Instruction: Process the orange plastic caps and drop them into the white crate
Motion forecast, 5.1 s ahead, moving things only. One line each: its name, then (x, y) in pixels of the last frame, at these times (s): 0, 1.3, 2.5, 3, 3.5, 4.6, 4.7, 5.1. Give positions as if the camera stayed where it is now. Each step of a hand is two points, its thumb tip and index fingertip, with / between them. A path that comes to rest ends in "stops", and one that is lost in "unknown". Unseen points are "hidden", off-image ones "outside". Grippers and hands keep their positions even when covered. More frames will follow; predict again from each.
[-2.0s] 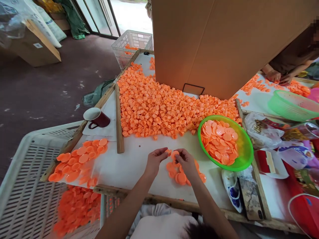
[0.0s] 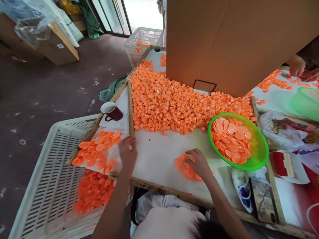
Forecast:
orange plastic cap: hidden (174, 147) (181, 150) (175, 153) (121, 141) hidden hidden hidden
orange plastic disc: (189, 158) (179, 147) (183, 150) (176, 151) (122, 139) hidden hidden hidden
orange plastic disc: hidden hidden hidden hidden (179, 159) (179, 151) stops
left hand: (140, 139)/(139, 135) (176, 148)/(170, 138) (180, 150)/(181, 148) (174, 150)/(174, 149) (124, 140)/(125, 136) (174, 151)/(177, 153) (174, 152)/(176, 155) (177, 153)/(177, 151)
right hand: (188, 158)/(186, 153) (181, 149)/(178, 145) (180, 154)/(183, 148) (176, 152)/(176, 148) (180, 162)/(176, 158) (180, 151)/(180, 150) stops

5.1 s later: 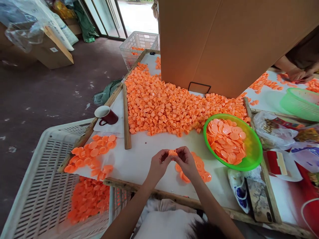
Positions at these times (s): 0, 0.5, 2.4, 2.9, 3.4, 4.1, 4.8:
orange plastic cap: hidden hidden hidden (145, 138) (168, 149) (172, 158) (172, 159)
orange plastic disc: hidden hidden (180, 165) (180, 163) (172, 149) (174, 159) (174, 158)
left hand: (173, 156)/(173, 154) (173, 156)/(174, 156) (128, 144)/(129, 138) (147, 137)/(146, 137) (169, 152)/(169, 153) (171, 158)/(172, 162) (172, 161)/(173, 161)
right hand: (175, 155)/(177, 152) (175, 155)/(173, 152) (180, 168)/(176, 166) (180, 162)/(180, 162) (173, 151)/(173, 149) (172, 161)/(173, 151) (174, 161)/(176, 159)

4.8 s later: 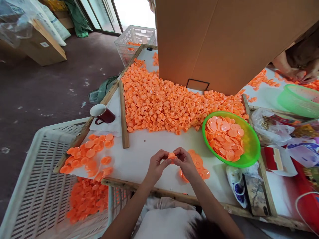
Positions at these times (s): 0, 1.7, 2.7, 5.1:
orange plastic cap: (171, 157) (112, 136) hidden hidden
orange plastic disc: hidden (193, 153) (169, 151) hidden
left hand: (172, 160)/(173, 159) (115, 136)/(111, 131) (168, 154)/(164, 147) (137, 136)/(135, 136)
right hand: (173, 159)/(175, 157) (194, 155)/(192, 150) (175, 150)/(174, 150) (195, 158)/(194, 155)

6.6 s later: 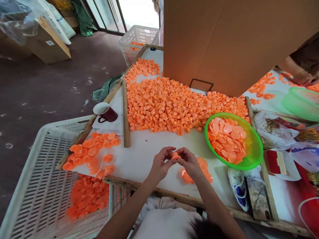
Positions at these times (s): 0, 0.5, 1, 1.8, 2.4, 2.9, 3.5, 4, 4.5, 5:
orange plastic cap: (175, 156) (156, 151) hidden hidden hidden hidden hidden hidden hidden hidden
orange plastic cap: hidden hidden hidden (168, 151) (166, 150) (169, 149) (173, 155) (174, 155) (170, 156) hidden
orange plastic disc: hidden hidden (191, 166) (173, 150) (168, 149) (171, 148) (176, 156) (175, 154) (171, 155) hidden
left hand: (177, 159)/(176, 150) (154, 154)/(153, 148) unknown
right hand: (177, 159)/(178, 156) (179, 156)/(179, 152) (191, 166)/(190, 164) (176, 152)/(175, 147) (172, 158)/(167, 150) (175, 154)/(172, 147) (176, 157)/(175, 150) (175, 157)/(176, 154) (171, 157)/(171, 153) (190, 167)/(188, 165)

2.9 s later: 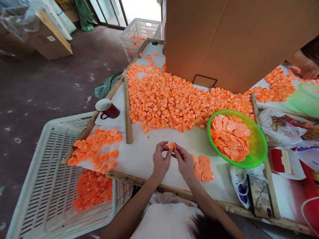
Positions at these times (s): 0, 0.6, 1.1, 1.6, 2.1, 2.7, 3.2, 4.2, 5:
orange plastic cap: (171, 146) (174, 152) (175, 152) (172, 153) hidden hidden hidden hidden hidden
orange plastic disc: (173, 145) (177, 153) (177, 151) (173, 152) hidden hidden hidden hidden hidden
orange plastic cap: (147, 130) (147, 130) (147, 130) (147, 130) (147, 130) (149, 135) (174, 152) (176, 152) hidden
orange plastic disc: hidden hidden hidden hidden hidden (197, 161) (178, 151) (177, 150) hidden
left hand: (171, 149)/(167, 143) (174, 154)/(173, 145) (176, 153)/(175, 150) (168, 151)/(168, 148) (132, 139)/(134, 134) (149, 133)/(149, 133) (174, 147)/(174, 152) (175, 150)/(177, 151) unknown
right hand: (176, 151)/(174, 144) (177, 154)/(177, 147) (176, 154)/(177, 151) (173, 154)/(173, 149) (192, 164)/(189, 161) (196, 162)/(195, 160) (176, 153)/(179, 148) (175, 154)/(177, 151) (188, 174)/(184, 169)

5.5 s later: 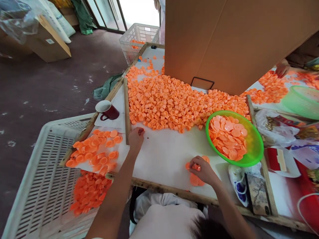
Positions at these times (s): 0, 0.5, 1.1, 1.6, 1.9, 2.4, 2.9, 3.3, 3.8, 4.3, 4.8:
orange plastic cap: (141, 131) (172, 149) (174, 153) (172, 154) (133, 146) hidden hidden hidden hidden hidden hidden
orange plastic disc: (196, 167) (175, 151) (175, 151) (172, 152) (134, 145) hidden hidden hidden hidden hidden hidden
bunch of assembled orange caps: (94, 151) (94, 151) (94, 151) (94, 151) (94, 151) (94, 151) (87, 186) (86, 190) stops
left hand: (145, 131)/(145, 130) (172, 148)/(171, 147) (174, 151)/(173, 149) (172, 151)/(172, 151) (135, 148)/(133, 144) (119, 145)/(115, 136) (80, 179)/(76, 170) (139, 134)/(137, 124) (155, 119)/(153, 111) (148, 124)/(149, 116) (149, 132)/(153, 127)
right hand: (191, 169)/(192, 169) (175, 150)/(178, 149) (175, 152)/(174, 148) (172, 152)/(172, 151) (170, 161)/(169, 155) (171, 160)/(169, 157) (172, 159)/(172, 159) (197, 173)/(193, 163) (194, 163)/(191, 159) (195, 166)/(192, 166) (188, 157)/(189, 157)

